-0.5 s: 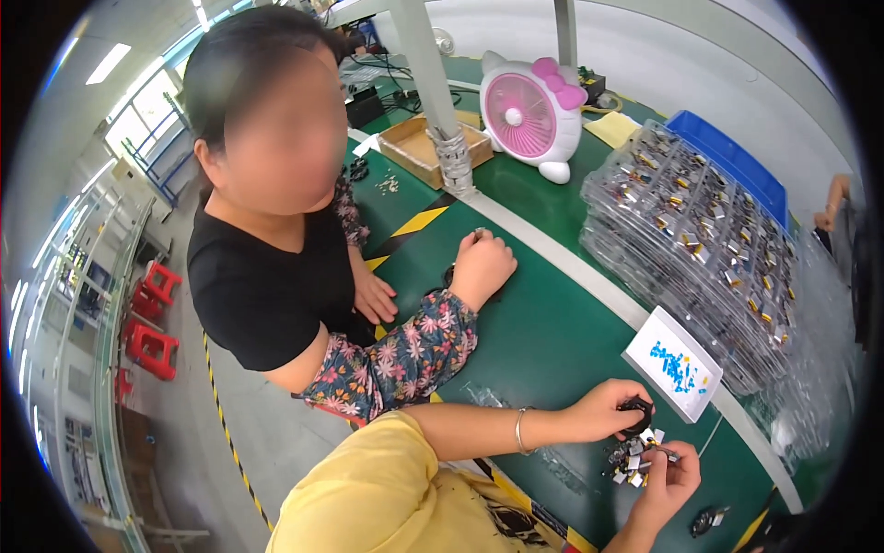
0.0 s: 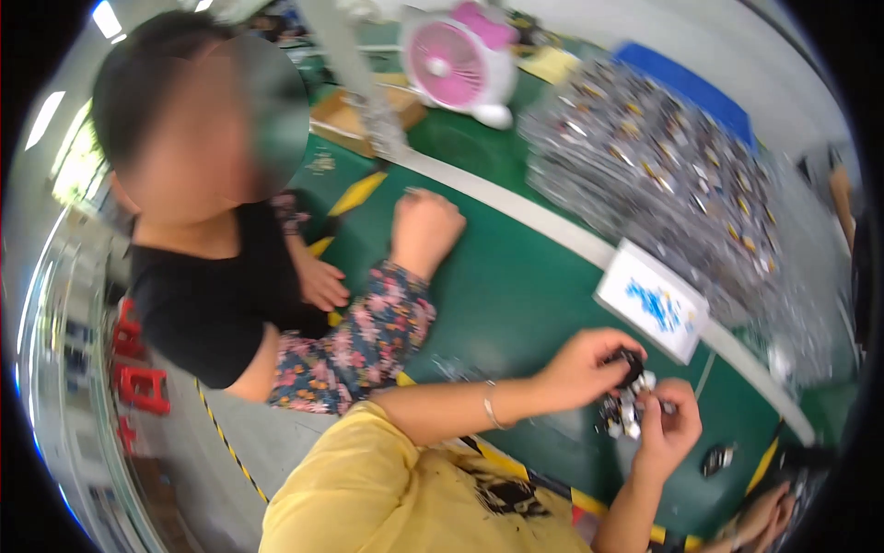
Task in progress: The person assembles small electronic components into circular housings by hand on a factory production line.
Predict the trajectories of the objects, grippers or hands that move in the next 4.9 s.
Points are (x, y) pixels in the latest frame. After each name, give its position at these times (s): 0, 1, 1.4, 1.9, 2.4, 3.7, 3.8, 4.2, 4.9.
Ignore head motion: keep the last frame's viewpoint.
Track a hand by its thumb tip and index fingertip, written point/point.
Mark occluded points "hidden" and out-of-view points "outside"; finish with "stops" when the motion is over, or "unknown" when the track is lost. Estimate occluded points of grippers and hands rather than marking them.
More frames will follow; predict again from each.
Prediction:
black circular watch housing: (626, 366) (617, 378) (616, 379) (613, 379) (605, 367) (599, 377) (609, 388) stops
small circuit board with silver battery: (662, 405) (647, 400) (644, 400) (640, 400) (633, 390) (634, 373) (636, 382) (633, 354) (629, 356)
left hand: (624, 368)/(639, 356) (617, 379)/(635, 359) (615, 379)/(635, 364) (610, 379)/(630, 368) (616, 368)/(624, 366) (618, 397)/(614, 387) (627, 395)/(616, 395) (636, 370)/(641, 371) (634, 368)/(636, 372)
right hand: (647, 399)/(653, 396) (634, 391)/(648, 389) (634, 390)/(645, 388) (631, 390)/(641, 387) (623, 386)/(640, 374) (644, 384)/(650, 369) (645, 393)/(648, 381) (642, 391)/(646, 387) (641, 391)/(648, 388)

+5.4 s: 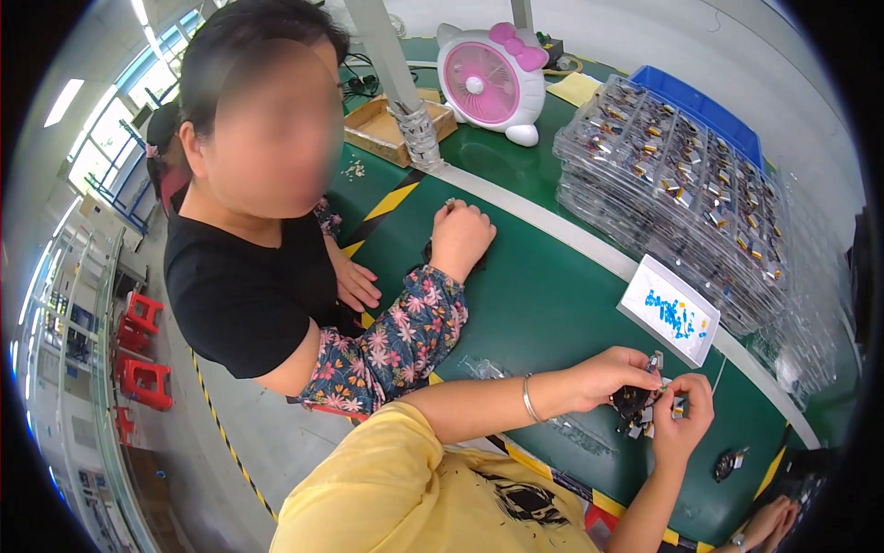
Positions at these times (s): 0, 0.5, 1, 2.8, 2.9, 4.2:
black circular watch housing: (630, 400) (631, 392) (633, 386) (646, 390) (646, 389) (628, 385)
small circuit board with silver battery: (655, 364) (657, 357) (655, 352) (673, 375) (673, 374) (648, 370)
left hand: (657, 380)/(657, 381) (657, 376)/(656, 378) (660, 367)/(656, 372) (648, 391)/(660, 376) (648, 392)/(660, 376) (639, 381)/(636, 375)
right hand: (668, 393)/(675, 391) (684, 387)/(688, 384) (696, 323)/(698, 323) (658, 394)/(666, 389) (659, 394)/(667, 389) (651, 398)/(655, 389)

